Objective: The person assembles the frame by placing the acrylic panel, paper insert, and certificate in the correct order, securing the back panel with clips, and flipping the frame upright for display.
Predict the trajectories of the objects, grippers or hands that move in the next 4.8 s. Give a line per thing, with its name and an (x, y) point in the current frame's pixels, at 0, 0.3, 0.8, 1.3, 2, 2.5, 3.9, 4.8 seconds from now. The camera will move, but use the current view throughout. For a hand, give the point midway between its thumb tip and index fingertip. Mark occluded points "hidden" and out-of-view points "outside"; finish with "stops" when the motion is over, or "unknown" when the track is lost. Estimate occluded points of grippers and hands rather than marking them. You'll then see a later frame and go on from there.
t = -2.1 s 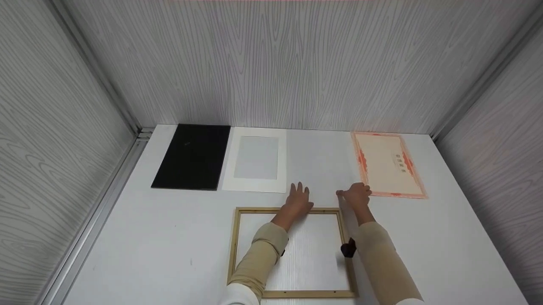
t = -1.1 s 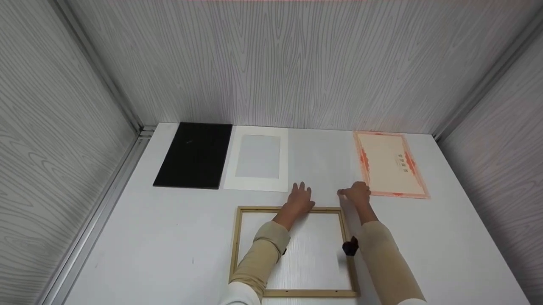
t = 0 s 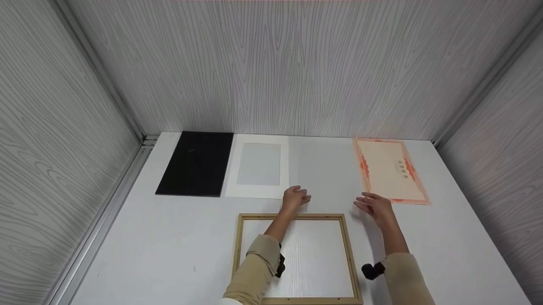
clear acrylic panel: (327, 167) (329, 168) (329, 178) (321, 188) (297, 212) (291, 231) (294, 252) (295, 245)
wooden picture frame: (295, 258) (295, 258) (295, 258) (295, 258) (295, 258) (295, 258) (295, 257) (296, 245)
left hand: (298, 184) (300, 187) (300, 194) (296, 207) (294, 224) (276, 221) (236, 269) (239, 256)
right hand: (360, 192) (363, 199) (369, 212) (366, 215) (350, 229) (353, 230) (342, 242) (343, 233)

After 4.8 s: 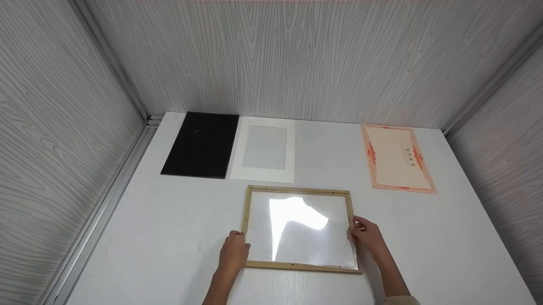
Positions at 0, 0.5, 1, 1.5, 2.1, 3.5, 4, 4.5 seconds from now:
left hand: (243, 237) (245, 230) (245, 230) (244, 229) (240, 232) (240, 230) stops

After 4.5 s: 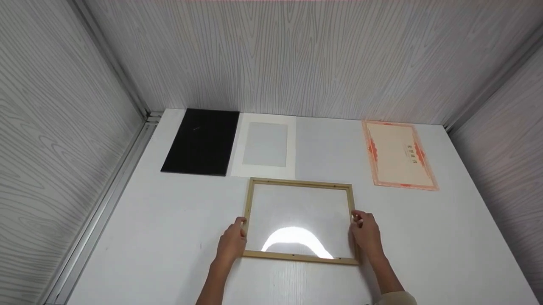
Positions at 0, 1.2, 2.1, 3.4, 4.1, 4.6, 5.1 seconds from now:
left hand: (242, 225) (247, 221) (245, 206) (249, 207) (268, 239) (281, 247) (267, 234)
right hand: (349, 213) (348, 216) (348, 216) (349, 217) (339, 234) (334, 249) (337, 247)

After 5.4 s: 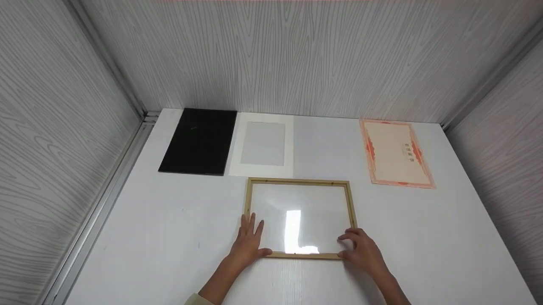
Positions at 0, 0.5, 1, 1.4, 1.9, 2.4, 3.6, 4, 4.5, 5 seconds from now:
white paper mat insert: (263, 143) (263, 143) (263, 143) (263, 143) (263, 143) (263, 143) (263, 143) (267, 144) (268, 144) (276, 142)
left hand: (264, 233) (264, 233) (258, 231) (253, 228) unknown
right hand: (335, 242) (338, 241) (342, 233) (347, 231) (333, 193) (299, 155) (288, 166) (290, 167) (297, 166) (302, 158)

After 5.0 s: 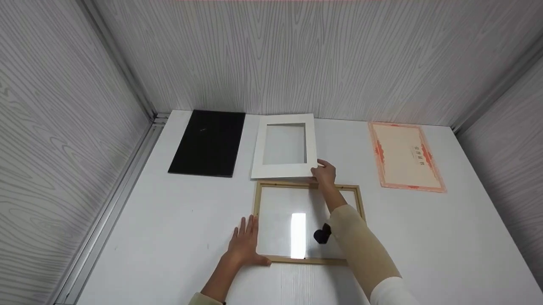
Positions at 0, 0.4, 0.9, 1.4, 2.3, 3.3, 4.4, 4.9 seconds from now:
white paper mat insert: (285, 144) (293, 144) (300, 154) (308, 171) (312, 196) (311, 217) (307, 213) (308, 213)
right hand: (311, 160) (322, 159) (337, 168) (351, 180) (359, 189) (361, 192) (350, 180) (350, 182)

